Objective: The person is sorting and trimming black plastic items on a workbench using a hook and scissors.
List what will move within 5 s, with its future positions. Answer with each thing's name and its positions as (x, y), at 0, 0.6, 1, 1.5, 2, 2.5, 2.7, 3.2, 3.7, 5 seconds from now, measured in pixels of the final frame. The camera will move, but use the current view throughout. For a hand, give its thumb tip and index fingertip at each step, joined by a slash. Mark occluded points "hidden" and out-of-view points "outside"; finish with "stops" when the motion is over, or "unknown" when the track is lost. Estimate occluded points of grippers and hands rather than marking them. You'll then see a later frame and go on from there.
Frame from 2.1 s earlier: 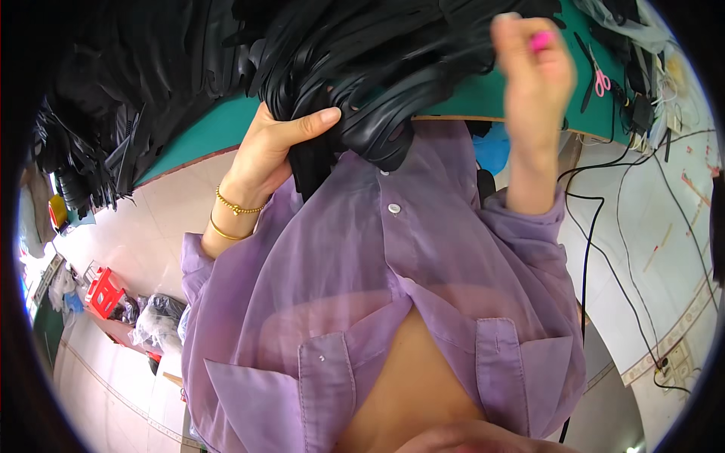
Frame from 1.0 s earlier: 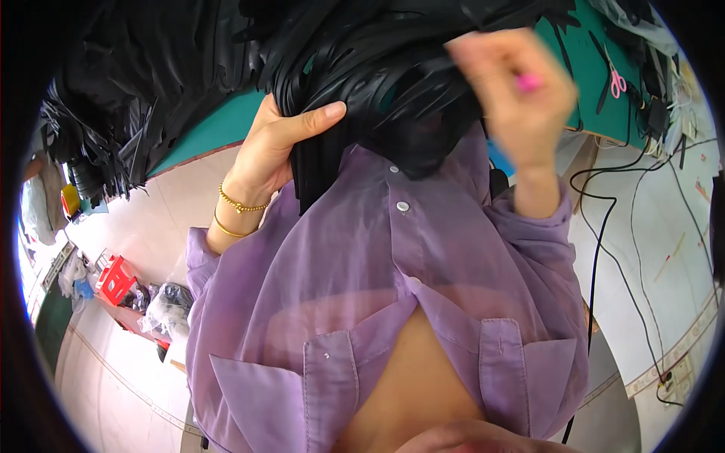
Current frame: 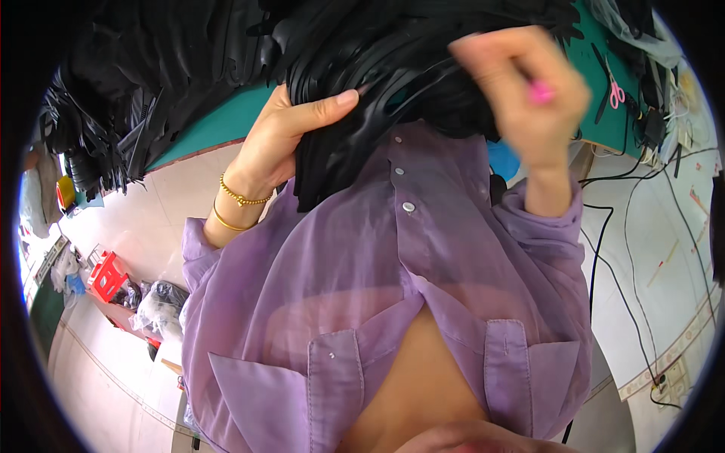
pink-handled hook tool: (540, 93) (660, 112) (487, 112) (484, 106) (692, 137) (618, 68) (504, 60) (532, 60) (504, 84) (563, 25)
large bundle of black plastic strips: (328, 86) (333, 94) (340, 91) (342, 82) (323, 83) (321, 82) (310, 81) (306, 81) (309, 78) (314, 76)
left hand: (348, 94)/(364, 77) (362, 113)/(373, 75) (369, 114)/(374, 68) (363, 102)/(366, 60) (341, 98)/(345, 67) (349, 104)/(352, 67) (348, 100)/(344, 60) (336, 90)/(344, 58) (325, 87)/(348, 58) (346, 85)/(355, 69)
right hand: (460, 55)/(476, 47) (633, 68)/(615, 58) (429, 88)/(431, 67) (409, 93)/(409, 59) (683, 96)/(683, 95) (576, 30)/(563, 16) (424, 51)/(425, 34) (459, 22)/(457, 13) (425, 70)/(423, 43) outside/(522, 9)

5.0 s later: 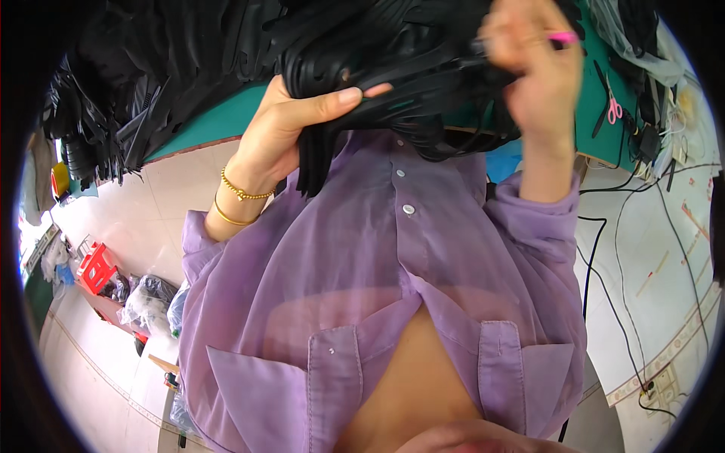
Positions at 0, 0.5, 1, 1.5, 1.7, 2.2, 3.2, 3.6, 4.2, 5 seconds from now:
pink-handled hook tool: (562, 39) (694, 144) (398, 96) (679, 80) (652, 64) (448, 34) (398, 96) (374, 128) hidden (413, 69)
large bundle of black plastic strips: (323, 79) (312, 92) (308, 99) (287, 109) (281, 107) (278, 116) (254, 118) (223, 113) (216, 124) (216, 112)
bunch of thin black plastic offcuts: hidden hidden hidden hidden hidden hidden hidden (348, 117) (608, 4) (383, 61)
left hand: (354, 90)/(363, 74) (347, 109)/(354, 79) (330, 123)/(338, 81) (324, 113)/(336, 80) (315, 110)/(335, 77) (309, 126)/(320, 79) (304, 125)/(318, 94) (272, 110)/(294, 89) (263, 107)/(291, 78) (268, 101)/(300, 78)
right hand: (533, 4)/(524, 23) (687, 113)/(683, 113) (354, 83)/(347, 67) unknown

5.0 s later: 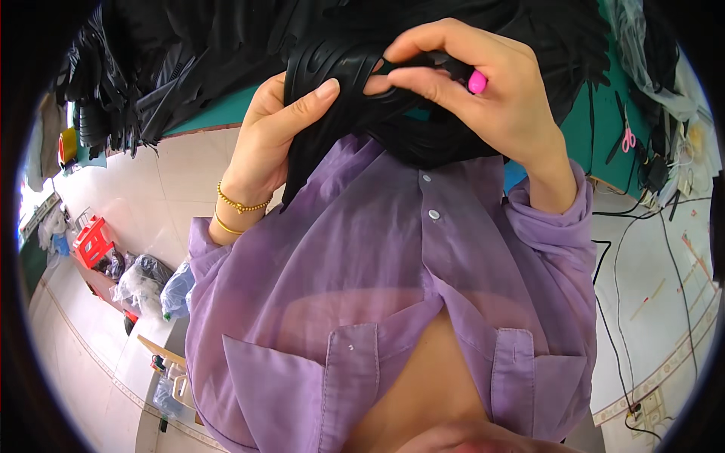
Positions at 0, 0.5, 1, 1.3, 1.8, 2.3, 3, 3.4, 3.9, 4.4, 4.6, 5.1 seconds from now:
pink-handled hook tool: (478, 82) (513, 32) (544, 12) (561, 2) hidden (653, 259) (588, 202) (594, 204) (616, 139) (591, 67) (591, 68) (678, 143)
large bundle of black plastic strips: (323, 74) (319, 68) (308, 77) (309, 74) (279, 60) (282, 56) outside stops
sheet of joined black plastic strips: hidden hidden hidden hidden hidden (514, 84) (514, 84) (514, 84) (502, 62) (518, 57) (516, 58) (536, 72)
bunch of thin black plastic offcuts: (451, 68) (488, 27) (571, 20) (599, 22) (627, 27) (597, 240) hidden hidden hidden hidden hidden hidden
left hand: (329, 83)/(363, 67) (323, 77)/(355, 64) (314, 86)/(331, 57) (320, 89)/(338, 60) (249, 38)/(273, 22) (239, 31)/(250, 17) (271, 23)/outside outside outside outside outside (522, 3)/outside
right hand: (408, 80)/(413, 62) (436, 35)/(442, 37) unknown

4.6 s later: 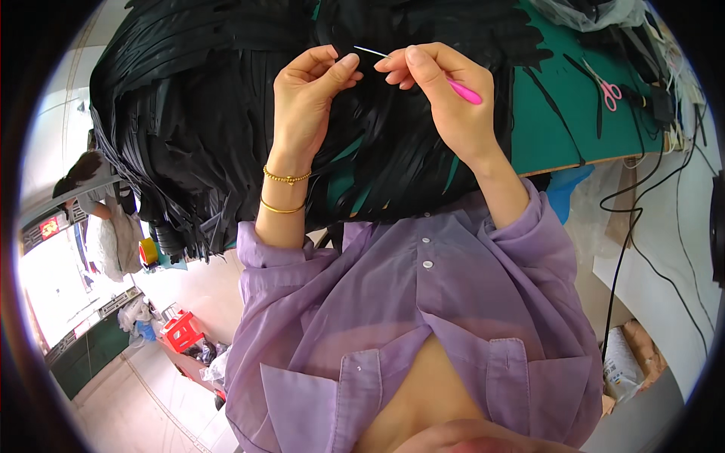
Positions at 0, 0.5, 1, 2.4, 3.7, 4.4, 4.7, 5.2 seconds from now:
pink-handled hook tool: (447, 83) (562, 61) (454, 53) outside (485, 61) (476, 40) outside (564, 17)
sheet of joined black plastic strips: (397, 125) (421, 121) (413, 131) (404, 110) (417, 121) (424, 117) (408, 100) (437, 97)
small bunch of black plastic strips: hidden hidden hidden hidden (369, 59) (371, 57) (319, 45) (158, 267)
left hand: (350, 61)/(347, 53) (370, 79)/(369, 67) (396, 68)/(386, 53) (324, 62)/(310, 39) (404, 55)/(394, 49) (409, 41)/(396, 28) (284, 46)/(294, 34) (130, 266)/(132, 261)
right hand: (414, 56)/(395, 64) (474, 20)/(454, 19) (398, 45)/(400, 50) outside (443, 30)/(436, 26) (424, 9)/(422, 21) outside outside/(520, 9)

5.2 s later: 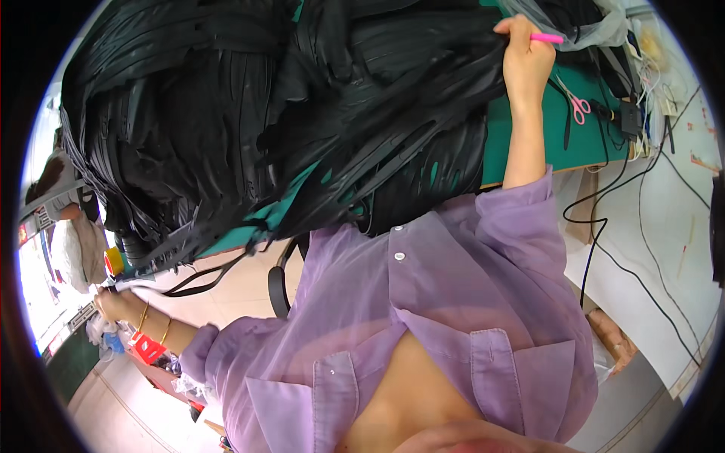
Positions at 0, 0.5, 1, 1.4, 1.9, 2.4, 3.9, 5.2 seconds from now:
pink-handled hook tool: (542, 37) (483, 15) (474, 76) (459, 77) (591, 87) (472, 60) (477, 26) (472, 65)
sheet of joined black plastic strips: (408, 108) (412, 130) (401, 129) (394, 132) (402, 127) (409, 140) (395, 130) (392, 132)
small bunch of black plastic strips: (130, 283) (387, 42) (329, 48) (318, 54) (331, 66) (355, 77) hidden (317, 82)
left hand: (103, 284)/(104, 279) (425, 50)/(404, 39) (375, 37)/(371, 42) (365, 40)/(362, 45) (372, 61)/(370, 65) (397, 63)/(384, 53) (148, 145)/(151, 140) (373, 78)/(362, 68)
right hand: (516, 19)/(498, 27) outside/(439, 0) (470, 40)/(422, 46) (457, 43)/(412, 54) (596, 19)/(515, 5) (415, 36)/(412, 43) (444, 15)/(457, 39) (484, 38)/(425, 49)

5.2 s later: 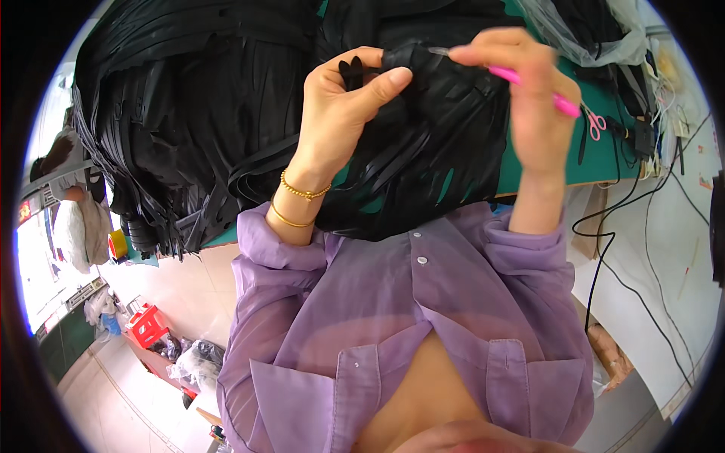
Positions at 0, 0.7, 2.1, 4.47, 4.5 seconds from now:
pink-handled hook tool: (519, 79) (502, 73) (478, 64) (493, 109) (503, 106)
sheet of joined black plastic strips: (425, 136) (434, 153) (420, 149) (409, 146) (409, 146)
small bunch of black plastic strips: (352, 75) (376, 88) (394, 68) (348, 74) (346, 73)
left hand: (411, 79)/(399, 66) (435, 83)/(423, 74) (419, 82)/(407, 69) (392, 80)/(391, 73) (389, 80)/(388, 73)
right hand: (537, 56)/(471, 56) (446, 58)/(445, 69) (448, 77)/(467, 70) (485, 80)/(457, 75) (493, 77)/(463, 73)

